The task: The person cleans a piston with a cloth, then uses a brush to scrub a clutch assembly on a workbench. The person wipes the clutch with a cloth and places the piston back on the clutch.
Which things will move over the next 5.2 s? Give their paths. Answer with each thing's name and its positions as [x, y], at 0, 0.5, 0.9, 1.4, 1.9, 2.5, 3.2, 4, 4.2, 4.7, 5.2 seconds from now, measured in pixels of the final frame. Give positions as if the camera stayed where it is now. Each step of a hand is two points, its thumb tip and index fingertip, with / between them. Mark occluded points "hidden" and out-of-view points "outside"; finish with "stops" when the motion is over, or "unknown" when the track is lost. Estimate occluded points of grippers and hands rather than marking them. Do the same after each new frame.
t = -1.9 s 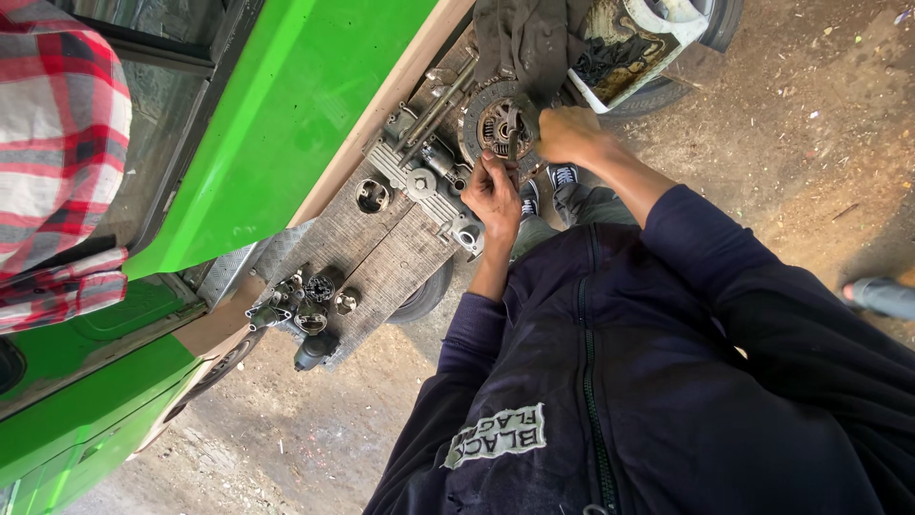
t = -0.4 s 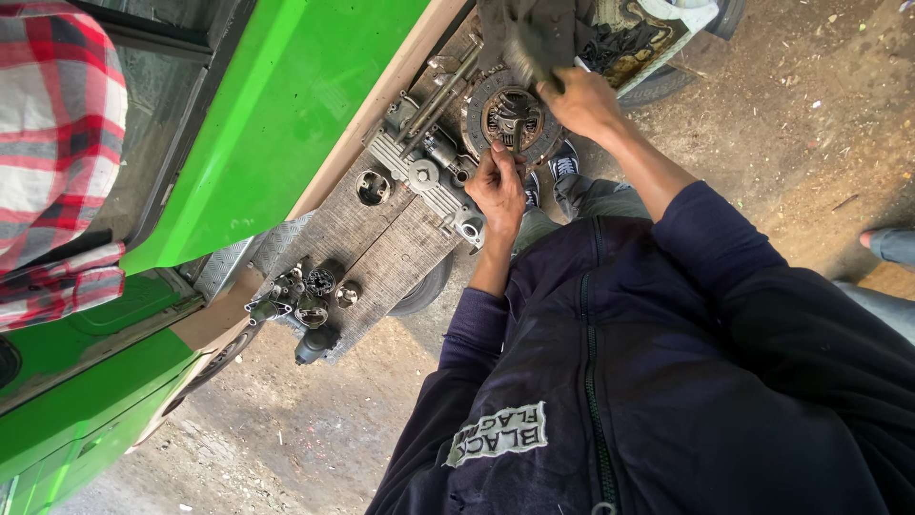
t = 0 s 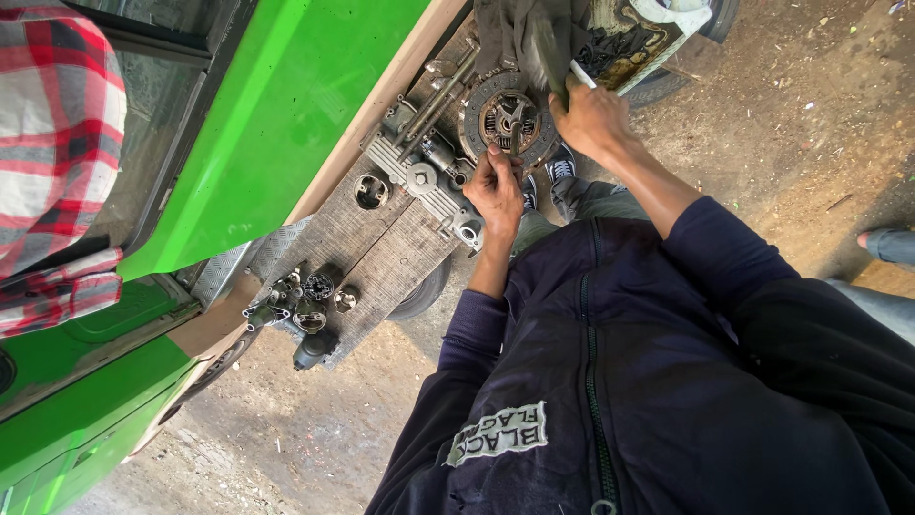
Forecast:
wire brush with dark handle: [546, 54] [525, 100] [557, 90] [550, 83] [506, 118] [566, 120] [548, 114] [536, 104] [539, 80] [556, 63] [548, 78]
right hand: [555, 100]/[569, 98] [539, 125]/[545, 116] [563, 121]/[580, 121] [566, 122]/[575, 110] [536, 140]/[521, 104] [593, 149]/[595, 122] [560, 139]/[569, 131] [551, 121]/[560, 113] [546, 106]/[562, 94] [565, 100]/[574, 87] [563, 113]/[569, 112]

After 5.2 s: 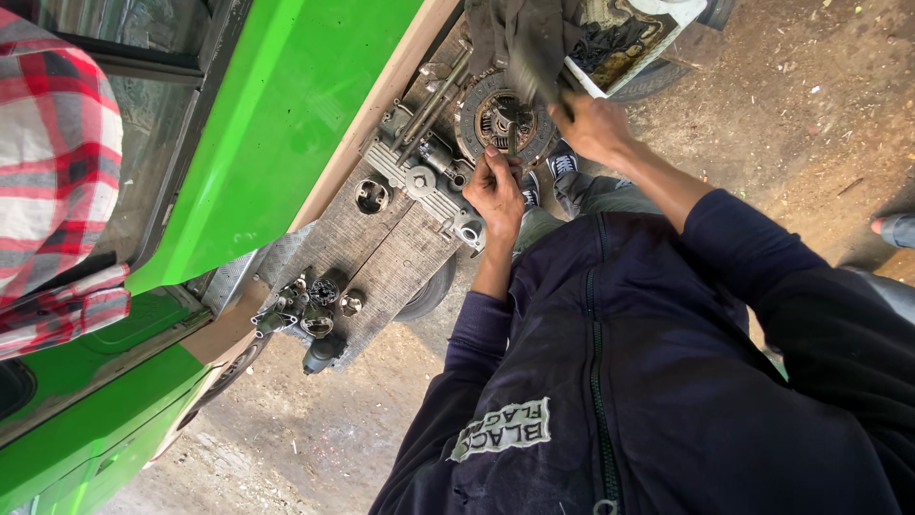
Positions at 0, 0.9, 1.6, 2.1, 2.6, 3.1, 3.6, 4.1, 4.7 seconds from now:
wire brush with dark handle: [538, 72] [526, 98] [599, 56] [526, 115] [537, 91] [527, 93] [544, 91] [556, 86] [565, 89]
metal shaft with fork end: [512, 134] [512, 133] [517, 114] [491, 114] [497, 105] [496, 108] [500, 99] [490, 90] [495, 83]
left hand: [490, 148]/[511, 161] [484, 144]/[507, 162] [465, 113]/[489, 131] [411, 107]/[445, 111] [410, 129]/[438, 122] [426, 104]/[458, 96] [441, 97]/[477, 89] [446, 94]/[483, 88] [450, 82]/[486, 77]
right hand: [554, 105]/[560, 104] [544, 125]/[554, 109] [625, 84]/[615, 100] [563, 149]/[559, 136] [564, 137]/[566, 125] [567, 122]/[568, 95] [576, 123]/[587, 93] [578, 120]/[598, 80] [582, 120]/[608, 95]

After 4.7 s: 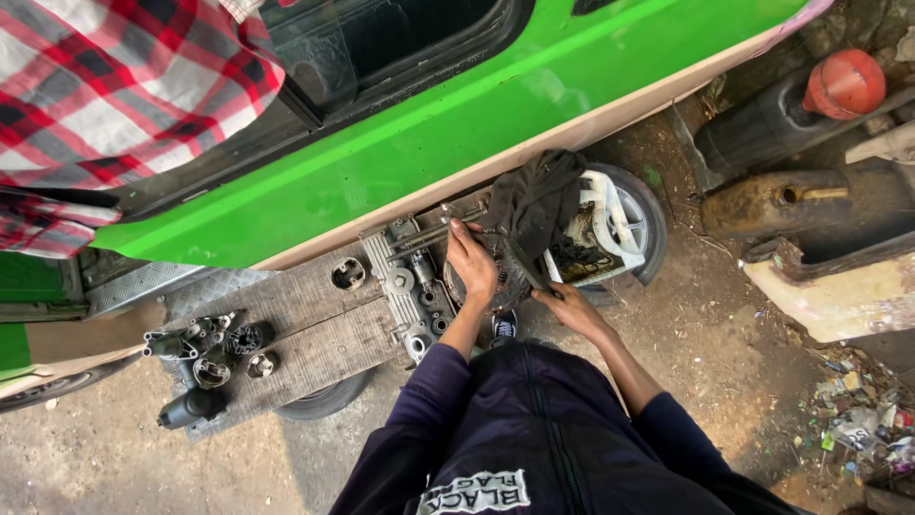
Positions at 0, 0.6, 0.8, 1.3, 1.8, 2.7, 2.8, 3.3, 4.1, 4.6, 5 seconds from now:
wire brush with dark handle: [525, 266] [513, 257] [511, 266] [509, 254] [515, 259] [518, 261] [510, 273] [504, 254] [546, 272] [544, 255] hidden
metal shaft with fork end: [486, 237] [484, 236] [482, 240] [483, 243] [481, 240] [477, 247] [476, 252] [472, 255] [486, 254] [506, 244] [504, 244]
left hand: [456, 220]/[480, 230] [455, 222]/[478, 235] [458, 228]/[482, 241] [448, 232]/[472, 242] [453, 232]/[475, 241] [444, 240]/[469, 250] [447, 242]/[473, 253] [430, 242]/[454, 250] [439, 238]/[464, 249] [449, 228]/[473, 238] [440, 221]/[463, 230]
right hand: [532, 293]/[551, 285] [517, 289]/[526, 291] [517, 294]/[527, 284] [516, 292]/[526, 296] [526, 288]/[531, 291] [523, 298]/[530, 308] [517, 305]/[525, 312] [505, 294]/[521, 304] [545, 301]/[561, 303] [532, 272]/[554, 264] [529, 246]/[541, 246]

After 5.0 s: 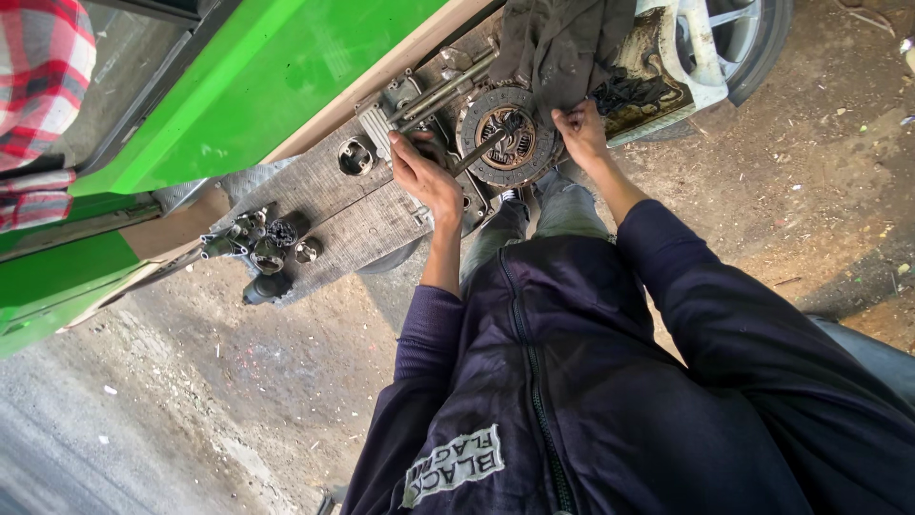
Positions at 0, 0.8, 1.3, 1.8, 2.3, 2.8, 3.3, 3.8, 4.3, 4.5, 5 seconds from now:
metal shaft with fork end: [480, 150] [469, 146] [464, 144] [467, 151] [470, 158] [477, 162] [476, 162] [484, 165] stops
dark grey cloth: [562, 46] [545, 58] [556, 49] [536, 61] [555, 47] [553, 50] [565, 35] [555, 47] stops
left hand: [391, 137]/[428, 138] [412, 100]/[424, 85] [398, 100]/[412, 87] [418, 105]/[426, 91] [401, 130]/[424, 125] [427, 129]/[447, 126] [427, 141]/[445, 139] [462, 162]/[474, 161] [435, 158]/[450, 162] stops
right hand: [552, 114]/[569, 109] [484, 157]/[472, 128] [492, 148]/[479, 119] [481, 163]/[467, 140] [573, 73]/[583, 56] [497, 131]/[493, 116] [538, 109]/[550, 103] [514, 152]/[526, 162] [529, 130]/[524, 118] [514, 128]/[512, 98] [523, 148]/[521, 103]

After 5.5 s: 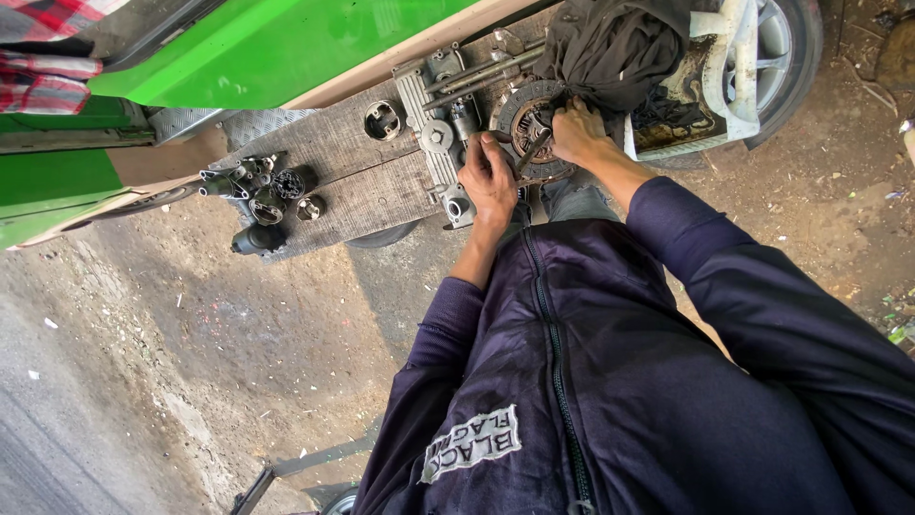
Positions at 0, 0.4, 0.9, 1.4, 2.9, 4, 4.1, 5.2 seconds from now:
metal shaft with fork end: [529, 152] [528, 153] [527, 153] [529, 155] [521, 182] [534, 173] [539, 167] [517, 155]
dark grey cloth: [612, 51] [606, 54] [613, 53] [614, 63] [607, 74] [641, 87] [641, 88] [620, 64]
left hand: [485, 137]/[499, 142] [483, 141]/[494, 147] [483, 138]/[497, 147] [480, 150]/[498, 156] [495, 183]/[496, 192] [527, 211]/[513, 202] [529, 206]/[518, 205] [506, 193]/[513, 197]
right hand: [556, 141]/[563, 118] [551, 133]/[564, 133] [539, 129]/[555, 135] [664, 83]/[631, 87] [542, 151]/[551, 137] [740, 142]/[706, 123] [731, 149]/[698, 130] [673, 97]/[661, 89]

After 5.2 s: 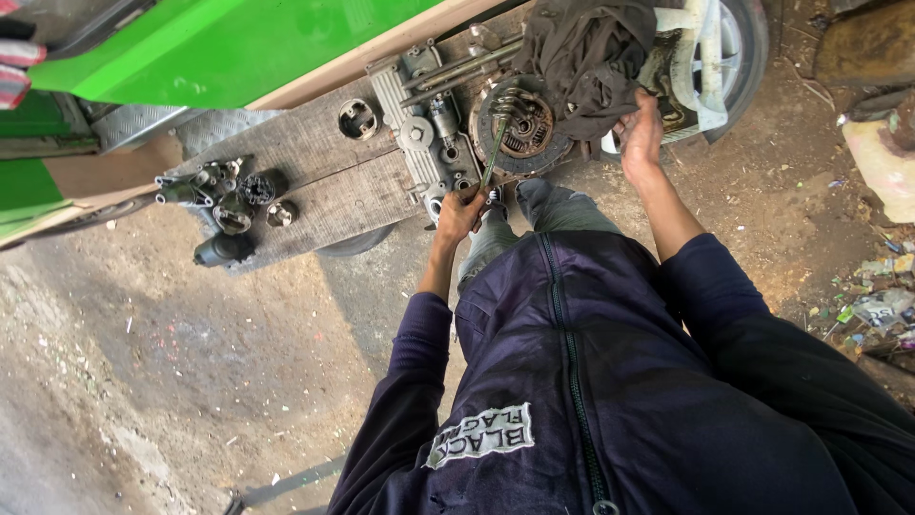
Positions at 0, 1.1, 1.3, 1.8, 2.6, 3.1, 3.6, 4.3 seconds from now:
metal shaft with fork end: [495, 150] [486, 179] [489, 177] [489, 170] [486, 159] [494, 158] [487, 164] [485, 149]
dark grey cloth: [589, 60] [571, 65] [573, 59] [569, 68] [570, 42] [576, 46] [559, 53] [571, 44]
left hand: [486, 189]/[492, 193] [481, 200]/[476, 199] [485, 199]/[477, 200] [480, 195]/[472, 193] [475, 198]/[470, 196] [482, 194]/[471, 198] [480, 188]/[472, 189] [477, 176]/[465, 184]
right hand: [643, 90]/[629, 83] [508, 144]/[493, 122] [519, 150]/[501, 125] [579, 105]/[575, 85] [506, 109]/[500, 92] [518, 110]/[508, 101] [497, 145]/[485, 128] [541, 114]/[529, 101]

